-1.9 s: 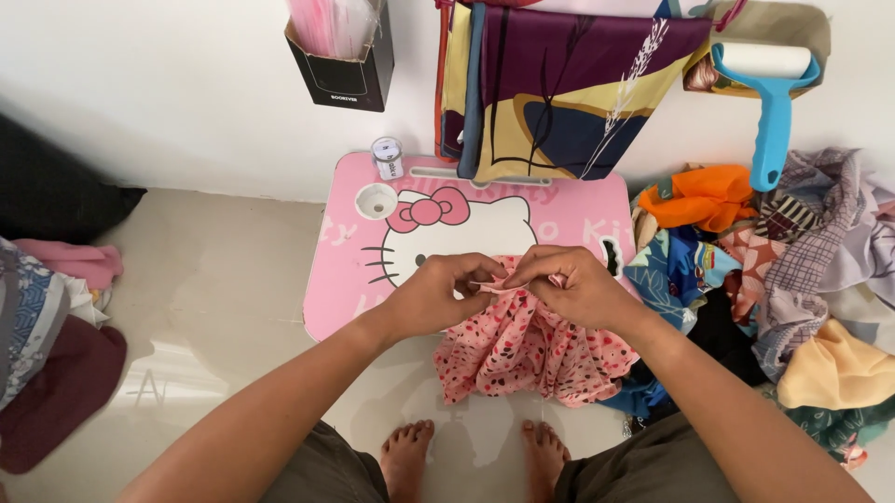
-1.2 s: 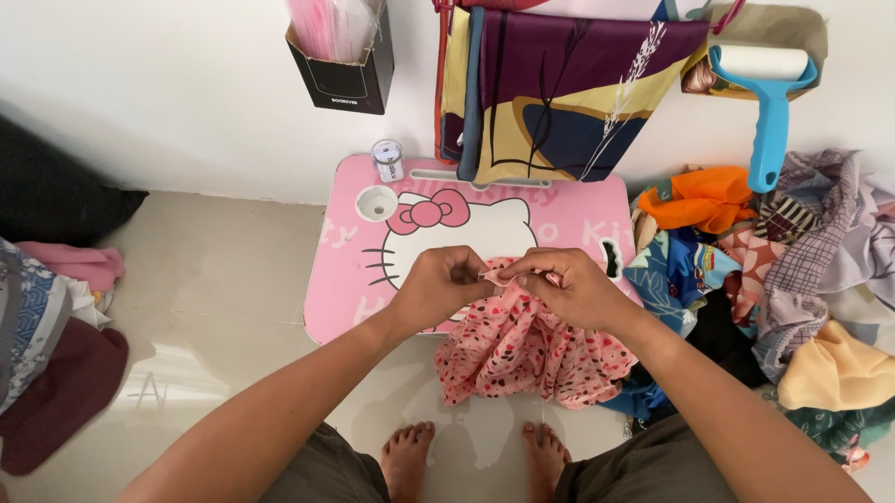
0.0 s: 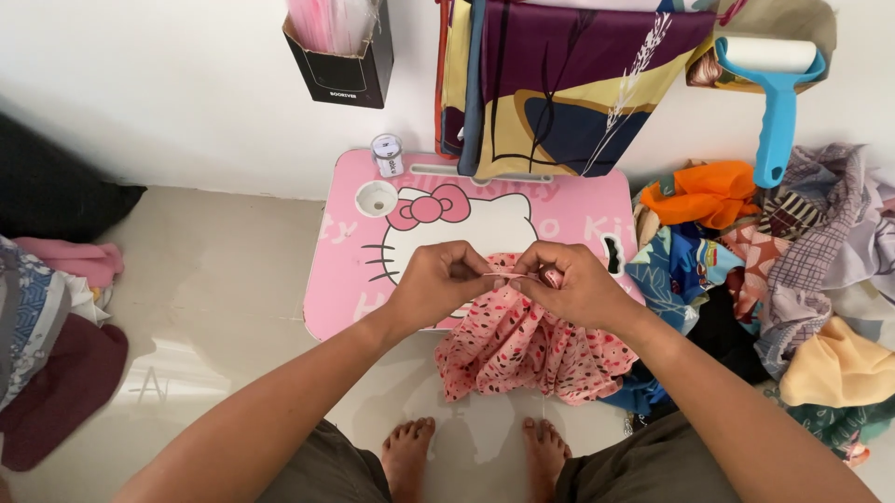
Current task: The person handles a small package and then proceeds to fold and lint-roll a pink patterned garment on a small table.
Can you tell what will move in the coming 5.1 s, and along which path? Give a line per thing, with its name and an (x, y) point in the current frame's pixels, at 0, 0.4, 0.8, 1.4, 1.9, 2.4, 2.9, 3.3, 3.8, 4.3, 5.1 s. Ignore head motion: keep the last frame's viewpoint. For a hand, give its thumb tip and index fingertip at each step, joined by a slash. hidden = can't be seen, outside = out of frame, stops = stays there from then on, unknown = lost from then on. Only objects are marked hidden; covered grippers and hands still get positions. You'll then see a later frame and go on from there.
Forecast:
pink patterned cloth: (529, 342) (530, 344) (532, 345) (529, 336) (533, 335) (526, 346) (524, 346) (524, 347) (521, 343) (535, 341) (578, 355)
left hand: (490, 285)/(487, 276) (493, 281)/(485, 272) (500, 281)/(488, 260) (490, 270)/(484, 267) (500, 265)/(490, 271) (511, 250)/(501, 270) (494, 241)/(501, 270) (491, 242)/(501, 268) (499, 258)/(504, 264) (528, 282)/(528, 267) (537, 374)/(521, 362)
right hand: (522, 284)/(516, 277) (524, 283)/(519, 275) (527, 281)/(524, 274) (543, 274)/(532, 227) (547, 252)/(554, 228) (511, 265)/(515, 251) (508, 267)/(508, 254) (508, 271)/(505, 245) (524, 269)/(521, 239) (553, 275)/(564, 232) (745, 318)/(775, 236)

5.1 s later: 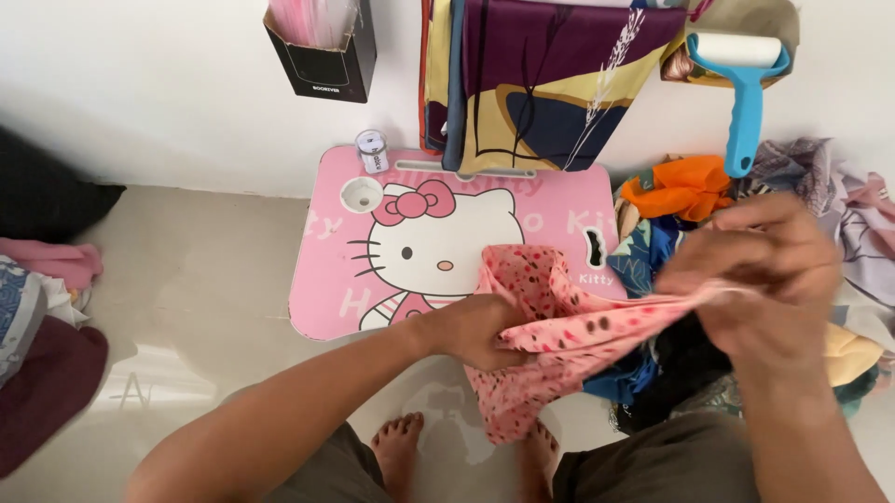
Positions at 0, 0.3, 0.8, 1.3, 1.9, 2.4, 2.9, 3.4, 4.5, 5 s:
pink patterned cloth: (557, 338) (607, 353) (553, 315) (539, 290) (530, 286) (528, 295) (535, 302) (538, 290) (516, 292) (494, 279)
left hand: (519, 360)/(504, 349) (473, 371)/(465, 353) (361, 274)/(356, 256) (331, 232)/(323, 244) (304, 207)/(309, 195) (289, 228)/(288, 228) (314, 237)/(309, 233) (315, 241)/(326, 230) (131, 238)/(174, 231) (16, 228)/(22, 226)
right hand: (708, 294)/(734, 217) outside (848, 195)/(887, 172) (808, 187)/(829, 169) (802, 180)/(821, 158) (789, 183)/(812, 166) (791, 183)/(810, 171) (804, 183)/(819, 166) unknown

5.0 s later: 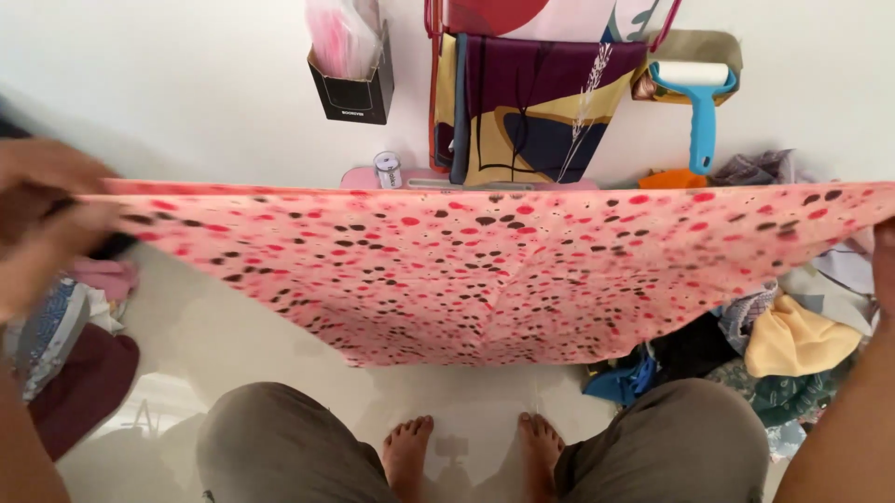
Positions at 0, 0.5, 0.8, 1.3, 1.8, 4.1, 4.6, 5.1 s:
pink patterned cloth: (489, 265) (479, 283) (479, 279) (488, 276) (497, 283) (491, 204) (472, 214) (489, 278)
left hand: (118, 211)/(122, 210) (148, 184)/(138, 165) (145, 179)/(129, 164) (160, 216)/(152, 198) (188, 214)/(171, 180) (210, 63)/(200, 52) (420, 442)/(424, 418) (229, 86)/(230, 81)

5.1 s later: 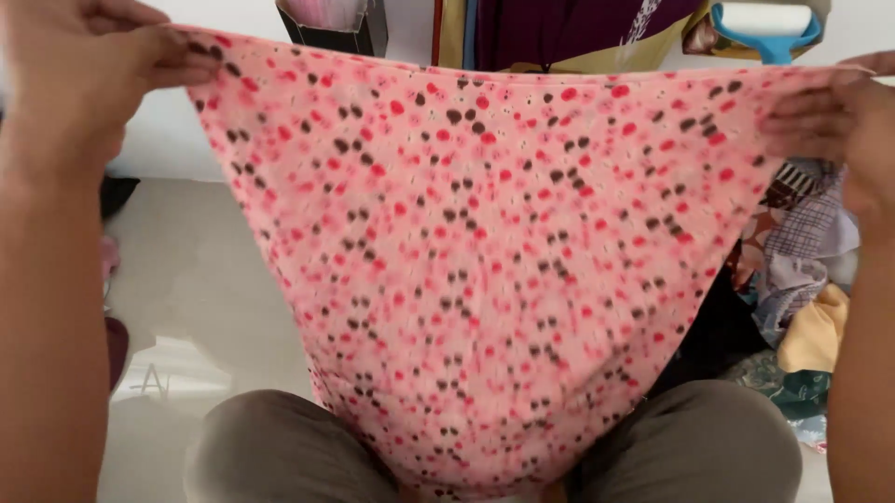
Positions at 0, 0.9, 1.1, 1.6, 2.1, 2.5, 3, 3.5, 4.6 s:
pink patterned cloth: (489, 265) (468, 268) (468, 281) (469, 281) (463, 256) stops
left hand: (160, 35)/(160, 29) (251, 295)/(259, 285) (286, 317)/(295, 303) (325, 272)/(331, 263) (320, 231)/(328, 222) (300, 281)/(298, 270) (293, 286)/(298, 275) (317, 239)/(308, 216) (313, 284)/(313, 276)
right hand: (856, 77)/(815, 92) (706, 303)/(693, 299) (659, 323)/(649, 323) (619, 273)/(614, 264) (614, 235)/(606, 222) (638, 304)/(634, 296) (636, 304)/(630, 300) (618, 251)/(620, 234) (627, 307)/(633, 312)

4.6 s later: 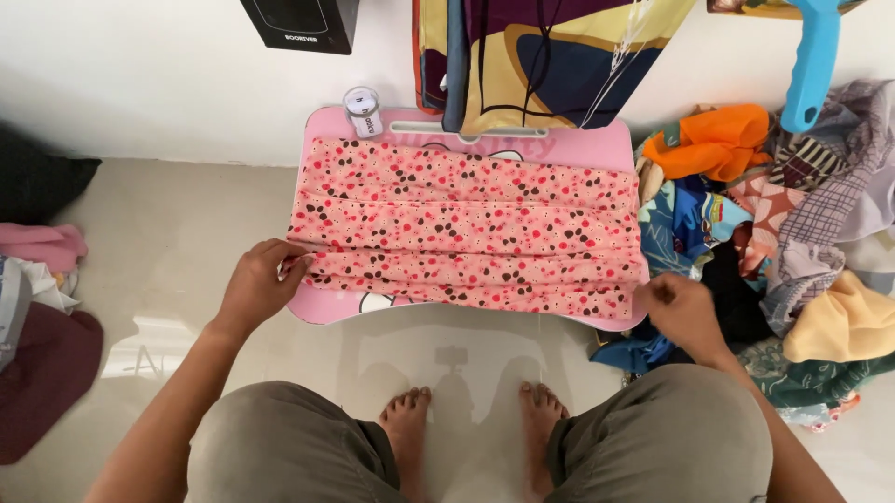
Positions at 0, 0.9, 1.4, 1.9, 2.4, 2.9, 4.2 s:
left hand: (304, 265)/(304, 256) (287, 277)/(294, 269) (287, 277)/(288, 272) (283, 275)/(282, 268) (279, 284)/(282, 275) (285, 227)/(291, 215) (348, 226)/(345, 195)
right hand: (641, 288)/(647, 293) (621, 321)/(636, 305) (638, 306)/(654, 289) (645, 330)/(652, 298) (610, 331)/(614, 316) (638, 254)/(635, 241) (581, 223)/(575, 195)

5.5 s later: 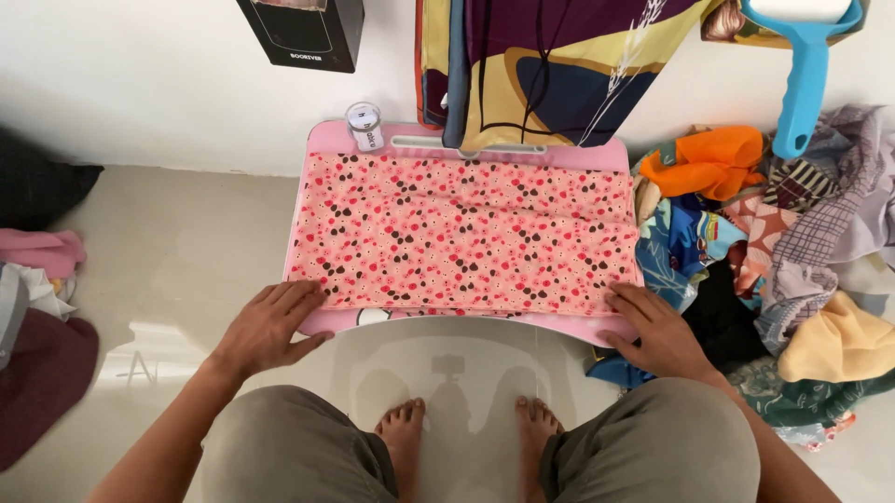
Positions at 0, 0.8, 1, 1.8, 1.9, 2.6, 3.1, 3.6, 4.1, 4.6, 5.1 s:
pink patterned cloth: (466, 238) (470, 279) (469, 283) (468, 265) (469, 265) stops
left hand: (329, 330)/(323, 298) (300, 340)/(304, 344) (274, 332)/(284, 323) (331, 186)/(318, 158) (362, 201)/(366, 183) (441, 264)/(453, 241) (482, 237)/(483, 232) (532, 202)/(523, 198) (533, 200)/(526, 202) (537, 203)/(524, 209) (540, 200)/(534, 204)
right hand: (601, 329)/(608, 299) (628, 351)/(616, 345) (648, 354)/(639, 337) (610, 210)/(628, 189) (607, 218)/(615, 183) (599, 225)/(603, 212) (635, 214)/(643, 208) (634, 205)/(644, 202) (628, 201)/(636, 189) (543, 248)/(546, 218) (542, 252)/(546, 222)

